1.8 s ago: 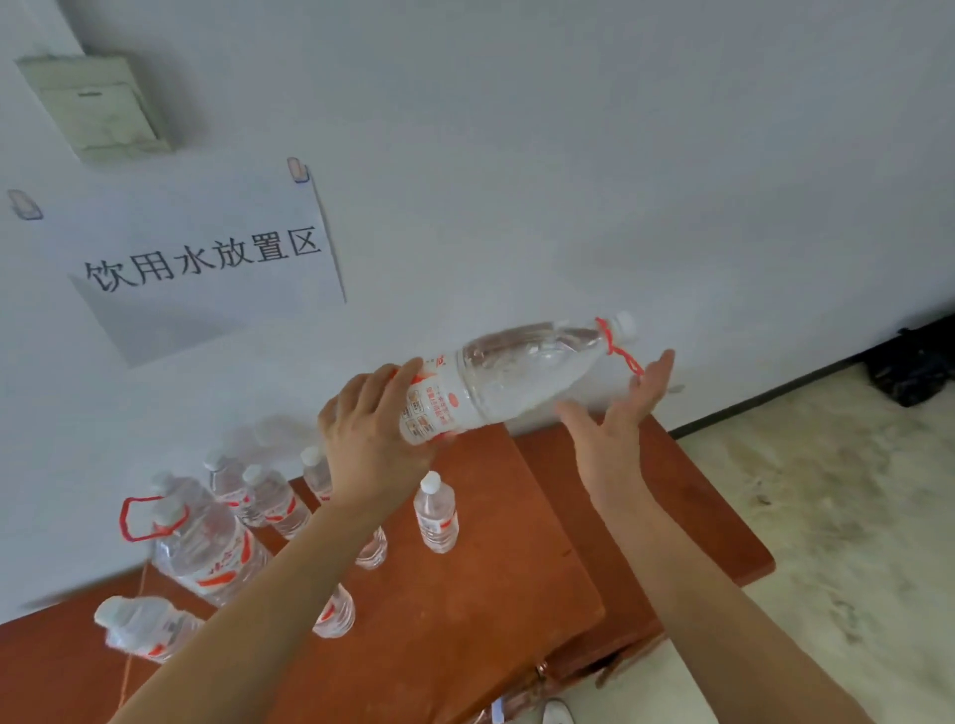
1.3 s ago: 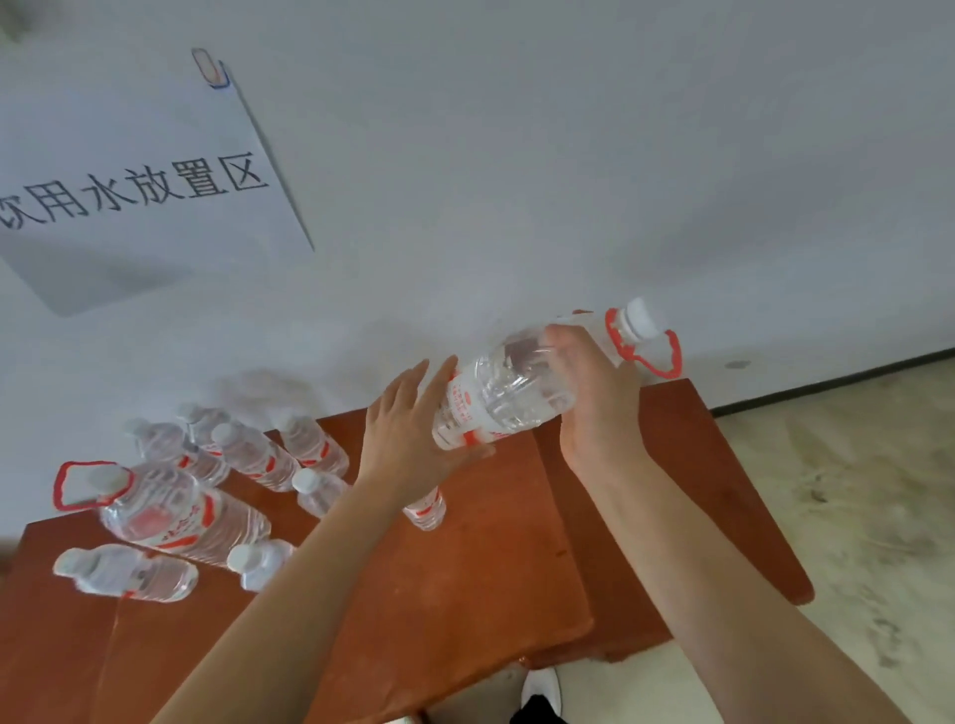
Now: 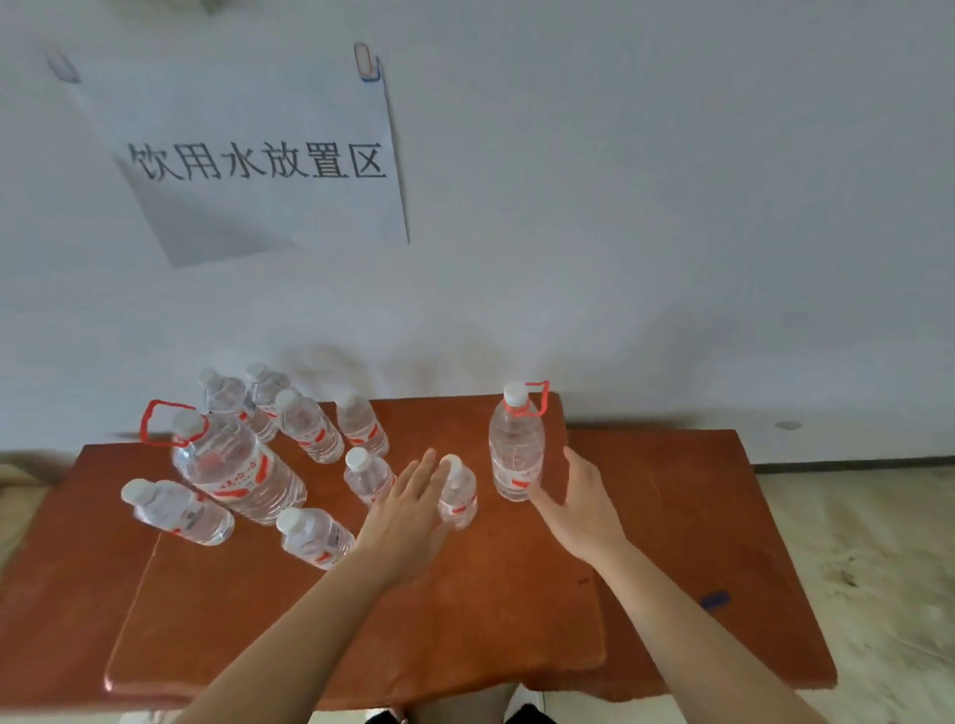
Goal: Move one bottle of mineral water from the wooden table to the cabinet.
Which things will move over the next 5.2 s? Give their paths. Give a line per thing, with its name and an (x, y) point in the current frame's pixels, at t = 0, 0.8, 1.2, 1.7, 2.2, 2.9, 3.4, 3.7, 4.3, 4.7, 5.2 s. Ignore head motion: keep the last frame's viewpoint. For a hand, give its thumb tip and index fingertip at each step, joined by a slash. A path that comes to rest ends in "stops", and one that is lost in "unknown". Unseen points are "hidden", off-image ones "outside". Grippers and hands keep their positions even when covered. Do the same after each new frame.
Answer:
left hand: (460, 513)/(446, 452) outside unknown
right hand: (524, 482)/(564, 449) outside unknown

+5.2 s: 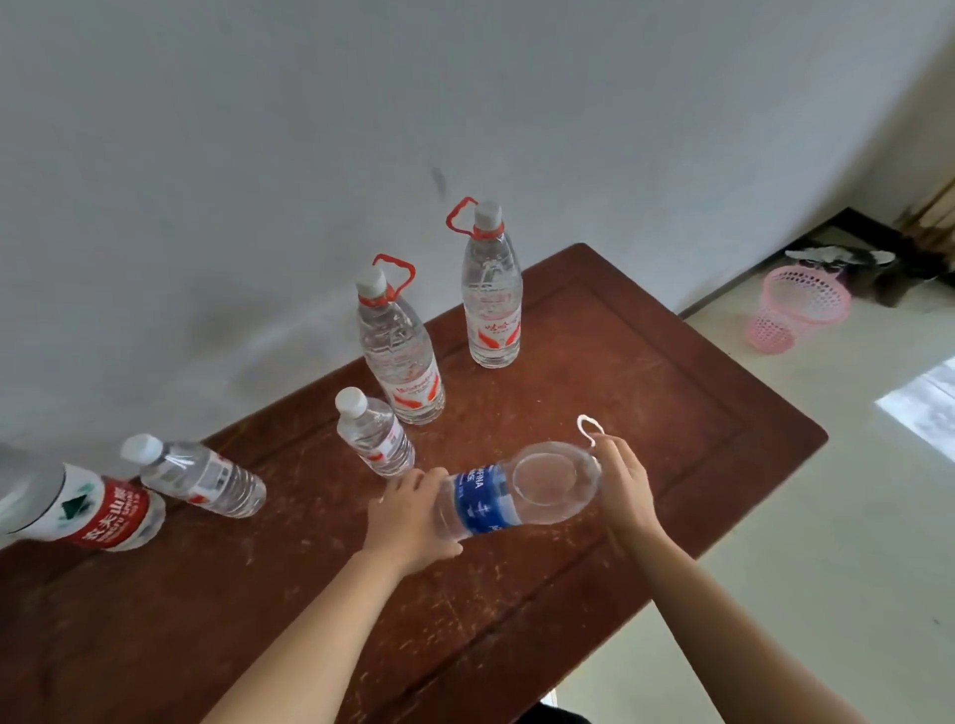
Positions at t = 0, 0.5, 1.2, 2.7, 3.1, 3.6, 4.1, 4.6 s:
large water bottle with blue label and white handle: (510, 491) (512, 519) (495, 533) hidden hidden hidden hidden hidden
left hand: (467, 545)/(449, 481) (474, 553)/(459, 473) (456, 572)/(437, 502) unknown
right hand: (596, 442)/(580, 438) (589, 471)/(603, 440) (515, 546)/(497, 466) unknown

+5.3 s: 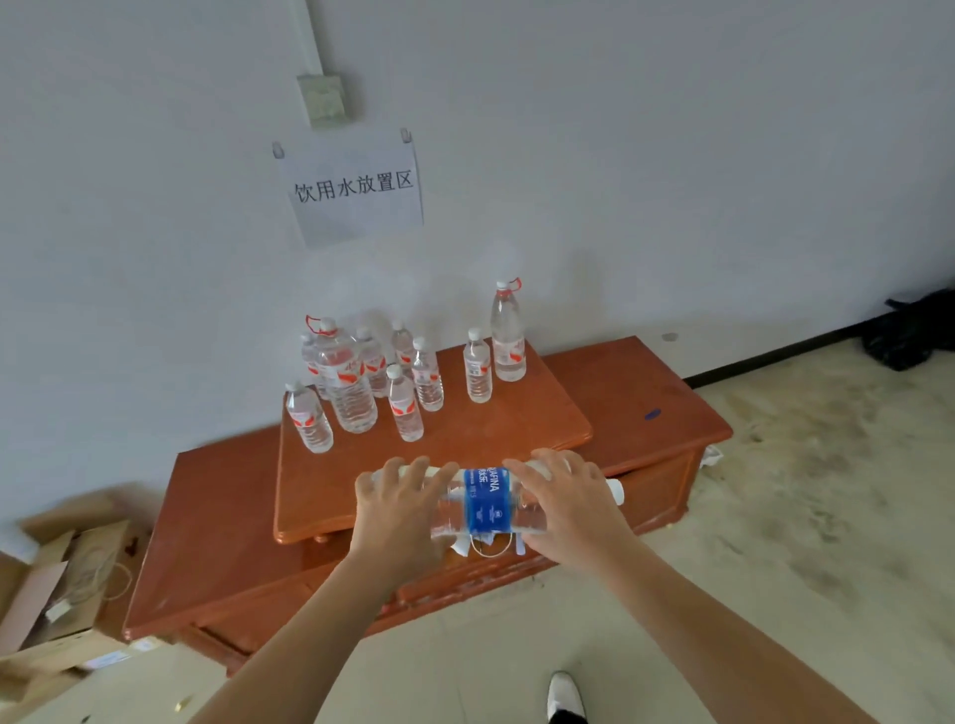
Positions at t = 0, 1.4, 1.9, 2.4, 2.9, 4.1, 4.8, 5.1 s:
large water bottle with blue label and white handle: (498, 499) (436, 215) (444, 272) (439, 296) (438, 243) hidden hidden hidden
left hand: (466, 524)/(458, 449) (446, 272)/(419, 250) (436, 343)/(421, 323) (431, 344)/(420, 328) (356, 163)/(331, 142) unknown
right hand: (513, 527)/(506, 456) (438, 182)/(457, 182) (435, 261)/(449, 262) (428, 292)/(438, 285) (404, 154)/(411, 125) unknown

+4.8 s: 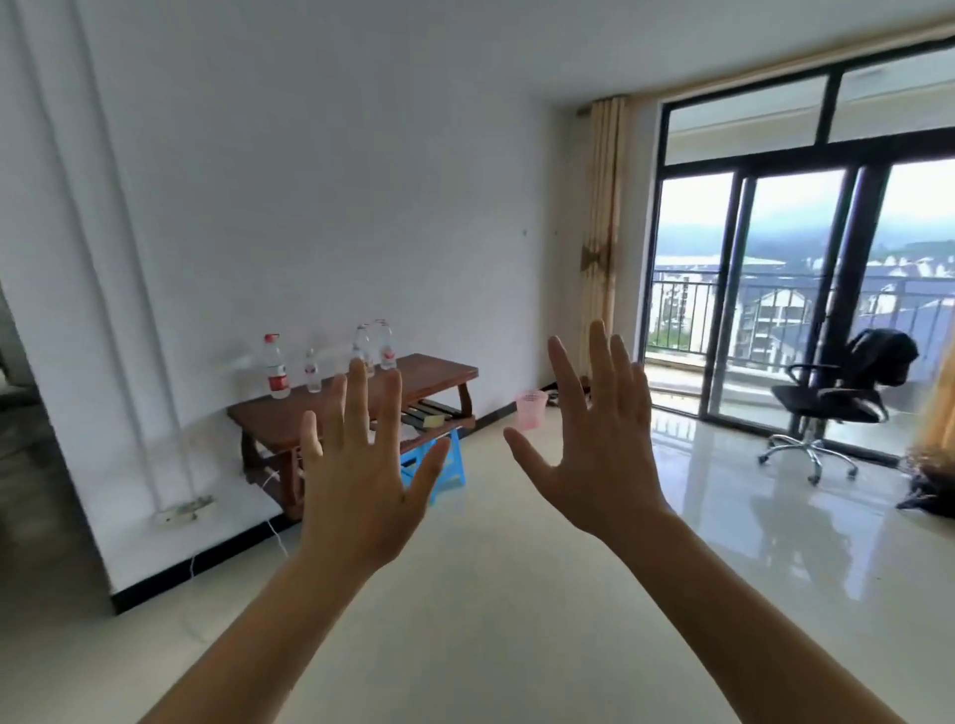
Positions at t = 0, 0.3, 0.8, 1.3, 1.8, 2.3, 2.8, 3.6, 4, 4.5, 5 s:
large clear water bottle with red-white label, white cap and red handle: (385, 345) (385, 345) (385, 345) (385, 345) (385, 345) (385, 345) (385, 345) (421, 364) (421, 369) (425, 374) (409, 392)
left hand: (439, 442)/(394, 377) (406, 344)/(378, 304) (329, 334)/(309, 307) (369, 322)/(354, 307) (381, 317)/(367, 303) (388, 318)/(376, 310) (401, 338)/(381, 335) (414, 360)/(409, 352) (415, 362)/(409, 354) (418, 367)/(409, 359) (409, 384)/(395, 378)
right hand: (511, 431)/(560, 340) (445, 348)/(473, 292) (371, 344)/(379, 308) (403, 330)/(412, 306) (401, 315)/(406, 296) (405, 319)/(408, 302) (385, 318)/(384, 308) (433, 344)/(433, 351) (427, 362)/(428, 351) (431, 364)/(426, 358) (419, 378)/(406, 373)

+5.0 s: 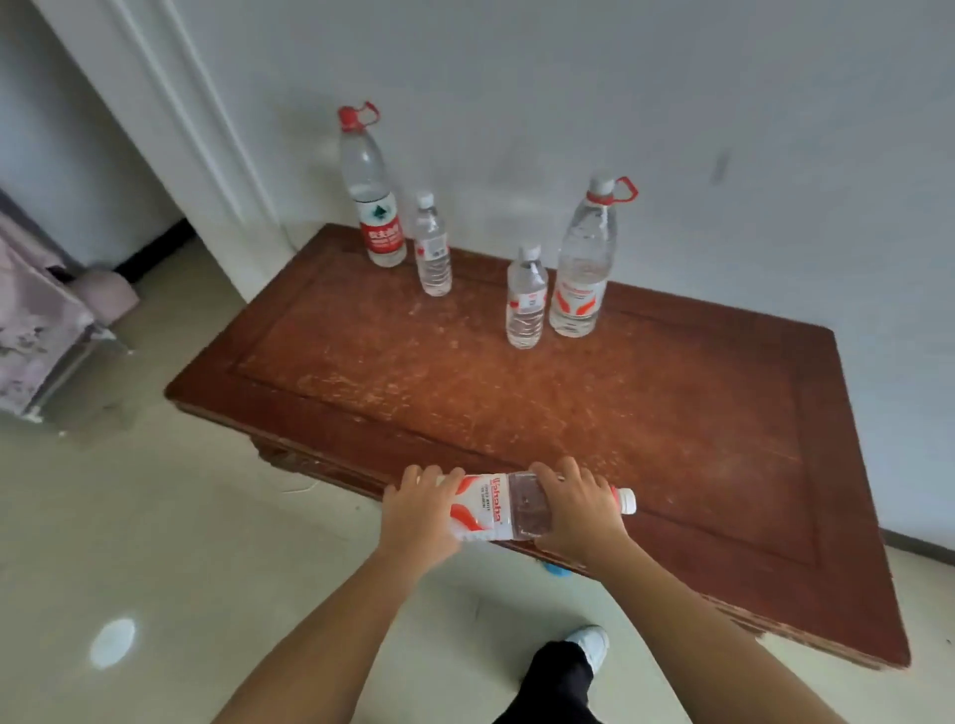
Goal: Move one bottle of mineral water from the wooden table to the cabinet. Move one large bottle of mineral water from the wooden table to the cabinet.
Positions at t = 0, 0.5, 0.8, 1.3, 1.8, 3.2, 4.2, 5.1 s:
large clear water bottle with red-white label, white cap and red handle: (510, 506) outside outside hidden hidden hidden hidden hidden
left hand: (466, 530)/(460, 466) outside unknown
right hand: (529, 536)/(531, 467) outside unknown

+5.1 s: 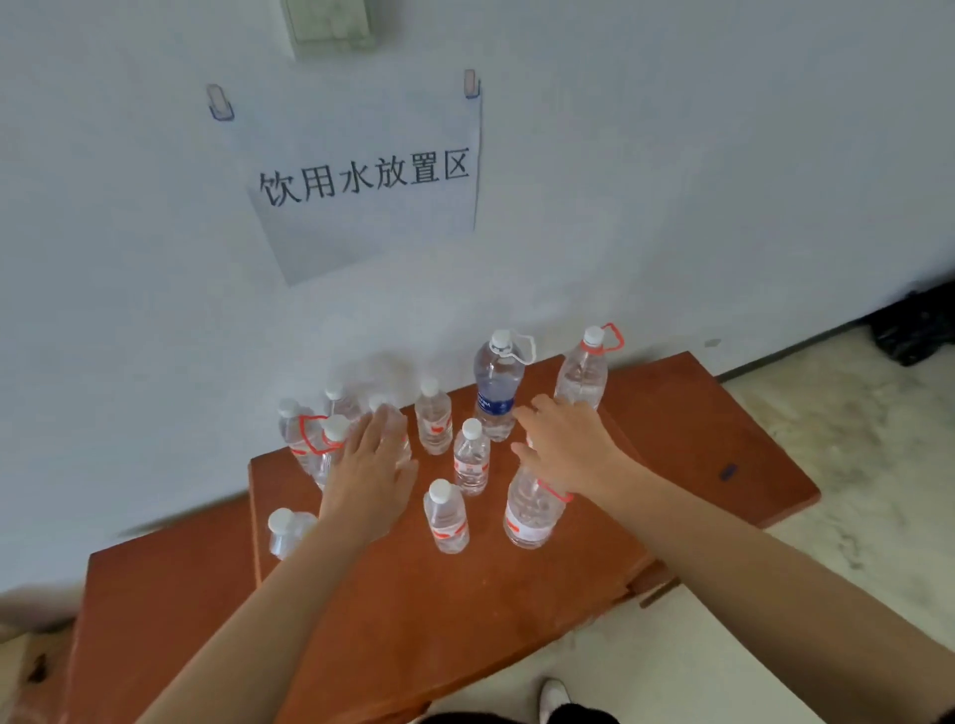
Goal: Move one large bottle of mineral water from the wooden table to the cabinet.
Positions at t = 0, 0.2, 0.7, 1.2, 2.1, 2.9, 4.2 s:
left hand: (414, 458)/(401, 412) (341, 450)/(308, 414) outside unknown
right hand: (513, 439)/(522, 413) (463, 424)/(467, 378) outside unknown

